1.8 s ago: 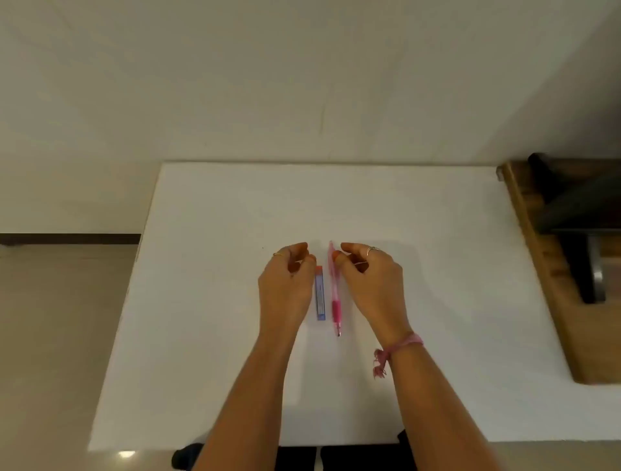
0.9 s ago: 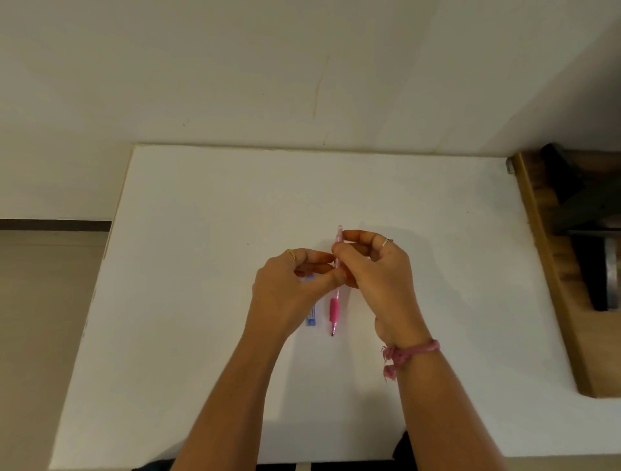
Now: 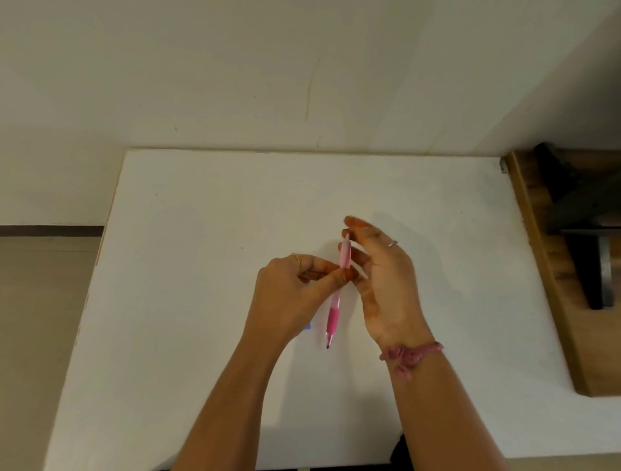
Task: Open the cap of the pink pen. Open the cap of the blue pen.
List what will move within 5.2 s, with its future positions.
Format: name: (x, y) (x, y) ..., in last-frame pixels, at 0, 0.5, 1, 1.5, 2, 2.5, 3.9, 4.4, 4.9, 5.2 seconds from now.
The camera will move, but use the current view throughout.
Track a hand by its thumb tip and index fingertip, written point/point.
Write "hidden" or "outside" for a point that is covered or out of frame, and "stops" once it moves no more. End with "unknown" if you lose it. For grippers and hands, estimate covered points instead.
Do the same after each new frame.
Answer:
blue lead refill case: (308, 326) (308, 326) (308, 326) (308, 326) (308, 326) (308, 326) (272, 250) (296, 249) (306, 255) (309, 258)
orange refill case cap: (304, 274) (304, 274) (304, 274) (304, 274) (304, 274) (304, 274) (310, 279) (294, 308) stops
small translucent pink pencil cap: (357, 249) (366, 257) stops
tiny grey pencil eraser: (347, 235) (337, 237) (349, 245) (361, 253) (373, 261) stops
left hand: (349, 266)/(344, 268) (343, 264)/(335, 266) (352, 269)/(347, 271) (343, 262)/(335, 261) (338, 258)/(332, 258) (262, 224)/(262, 223) (289, 248)/(281, 241) (307, 253)/(304, 238) (315, 260)/(314, 245) (317, 262)/(316, 250)
right hand: (355, 228)/(345, 221) (363, 253)/(373, 252) (347, 236)/(345, 240) (393, 237)/(391, 243) (379, 247)/(381, 255) (331, 294)/(346, 288) (315, 267)/(304, 274) (326, 250)/(316, 236) (333, 254)/(322, 242) (333, 255)/(321, 243)

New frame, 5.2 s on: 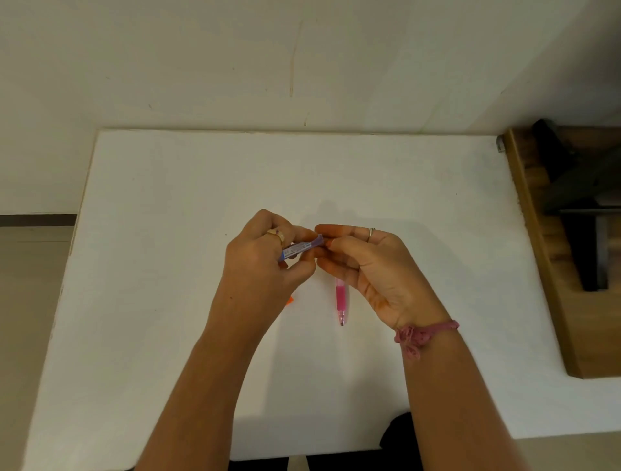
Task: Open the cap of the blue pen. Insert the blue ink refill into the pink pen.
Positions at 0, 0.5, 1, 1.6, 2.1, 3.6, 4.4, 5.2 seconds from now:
pink mechanical pencil: (341, 283) (341, 283) (341, 283) (341, 283) (341, 283) (356, 247) (358, 241) (346, 216)
thin pencil lead: hidden hidden hidden hidden (335, 202) (380, 197) (388, 188) hidden
left hand: (311, 251)/(311, 238) (317, 244)/(309, 234) (315, 237)/(299, 221) (320, 237)/(306, 225) (319, 232)/(306, 223) (361, 248)/(350, 248) (363, 242)/(353, 235) (346, 233)/(339, 224)
right hand: (328, 243)/(316, 231) (331, 227)/(321, 218) (331, 218)/(332, 201) (331, 209)/(331, 191) (352, 192)/(357, 177) (394, 184)/(401, 172) (401, 171)/(415, 156) (339, 213)/(343, 204)

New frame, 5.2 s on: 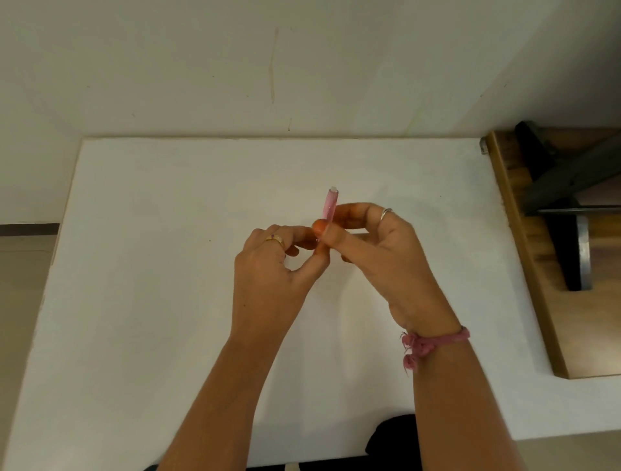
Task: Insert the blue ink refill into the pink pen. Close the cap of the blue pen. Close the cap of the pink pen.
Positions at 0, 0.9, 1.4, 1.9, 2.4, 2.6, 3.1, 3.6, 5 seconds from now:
pink mechanical pencil: (324, 223) (318, 278) (321, 279) (321, 279) (321, 279) (321, 279) (321, 279) (321, 279) (334, 245)
blue lead refill case: (269, 262) (269, 262) (269, 262) (272, 259) (277, 245) (276, 244) (279, 254) (277, 264) hidden
orange refill case cap: hidden (269, 305) (267, 305) (288, 265) (313, 219) (311, 219) (306, 227) (285, 244) hidden
left hand: (329, 240)/(321, 231) (207, 214)/(220, 204) (219, 216)/(227, 208) (293, 246)/(268, 225) (303, 236)/(287, 211) (302, 236)/(288, 212) (304, 242)/(289, 218) (291, 247)/(275, 237) (339, 249)/(336, 243)
right hand: (319, 221)/(325, 211) (304, 253)/(328, 246) (258, 289)/(276, 280) (297, 275)/(300, 279) (320, 214)/(316, 201) (318, 212)/(316, 202) (316, 221)/(305, 212) (386, 216)/(379, 204) (369, 212)/(364, 209)

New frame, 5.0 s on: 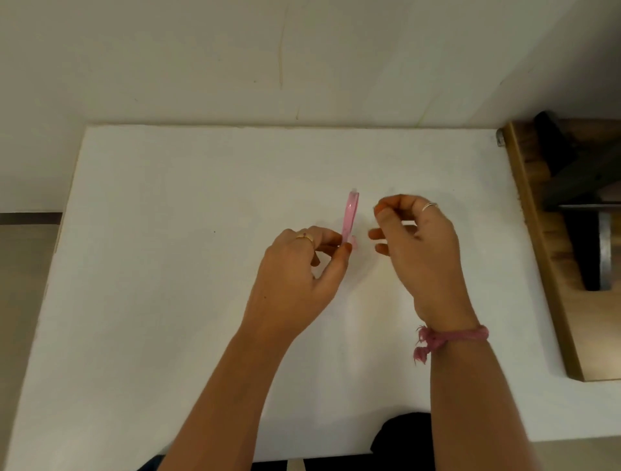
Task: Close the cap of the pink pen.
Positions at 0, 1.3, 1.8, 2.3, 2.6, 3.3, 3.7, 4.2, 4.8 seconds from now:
small translucent pink pencil cap: (353, 242) (353, 242) (353, 242) (353, 242) (353, 242) (369, 205) (384, 188) (373, 195) (365, 186)
left hand: (351, 242)/(348, 236) (329, 241)/(331, 225) (326, 240)/(332, 224) (328, 239)/(336, 224) (330, 236)/(335, 223) (333, 244)/(337, 232) (340, 250)/(345, 236) (336, 249)/(342, 236) (341, 245)/(348, 233)
right hand: (382, 204)/(377, 201) (379, 189)/(371, 187) (379, 194)/(371, 192) (379, 192)/(367, 183) (382, 188)/(373, 169) (375, 205)/(369, 203) (389, 194)/(378, 186) (376, 199)/(363, 194) (370, 194)/(348, 188)

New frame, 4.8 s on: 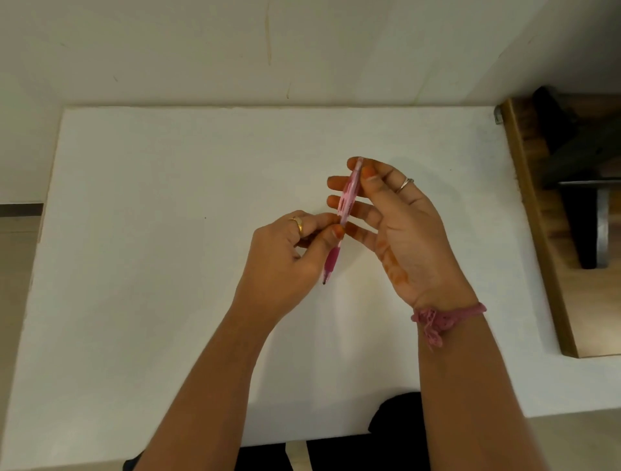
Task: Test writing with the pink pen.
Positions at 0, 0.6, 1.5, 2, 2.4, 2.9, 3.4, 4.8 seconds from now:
pink mechanical pencil: (343, 219) (389, 181) (392, 182) (388, 183) (387, 183) (388, 200) stops
small translucent pink pencil cap: (359, 163) (436, 126) (437, 143) (429, 146) (424, 143) (445, 162) (443, 156) (437, 165)
left hand: (336, 226)/(343, 213) (248, 186)/(262, 188) (246, 184)/(260, 190) (246, 186)/(261, 190) (250, 186)/(264, 191) stops
right hand: (364, 172)/(341, 166) (458, 139)/(380, 173) (445, 145)/(395, 201) (438, 147)/(392, 201) (431, 143)/(390, 199) (447, 156)/(404, 204) (445, 153)/(401, 202) (440, 161)/(400, 203)

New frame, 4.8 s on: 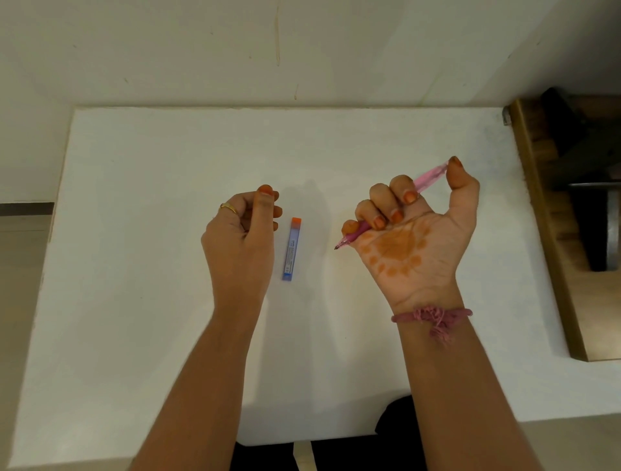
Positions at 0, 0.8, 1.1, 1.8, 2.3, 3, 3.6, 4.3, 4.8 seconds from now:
pink mechanical pencil: (398, 201) (392, 200) (391, 200) (393, 198) (393, 199) (398, 200) (390, 201) (387, 201) (360, 207)
small translucent pink pencil cap: (446, 166) (433, 163) (432, 161) (433, 159) (436, 161) (444, 164) (433, 165) (431, 164) (385, 154)
left hand: (259, 188)/(273, 195) (261, 188)/(275, 196) (260, 188)/(274, 196) (262, 188)/(275, 195) (262, 189)/(275, 197) (266, 189)/(278, 198) (265, 188)/(277, 199) (268, 187)/(281, 197) (285, 202)/(284, 203)
right hand: (449, 162)/(408, 204) (436, 160)/(401, 206) (437, 158)/(400, 206) (439, 158)/(400, 204) (440, 160)/(402, 206) (447, 162)/(404, 208) (437, 162)/(397, 210) (433, 160)/(396, 207) (357, 188)/(351, 187)

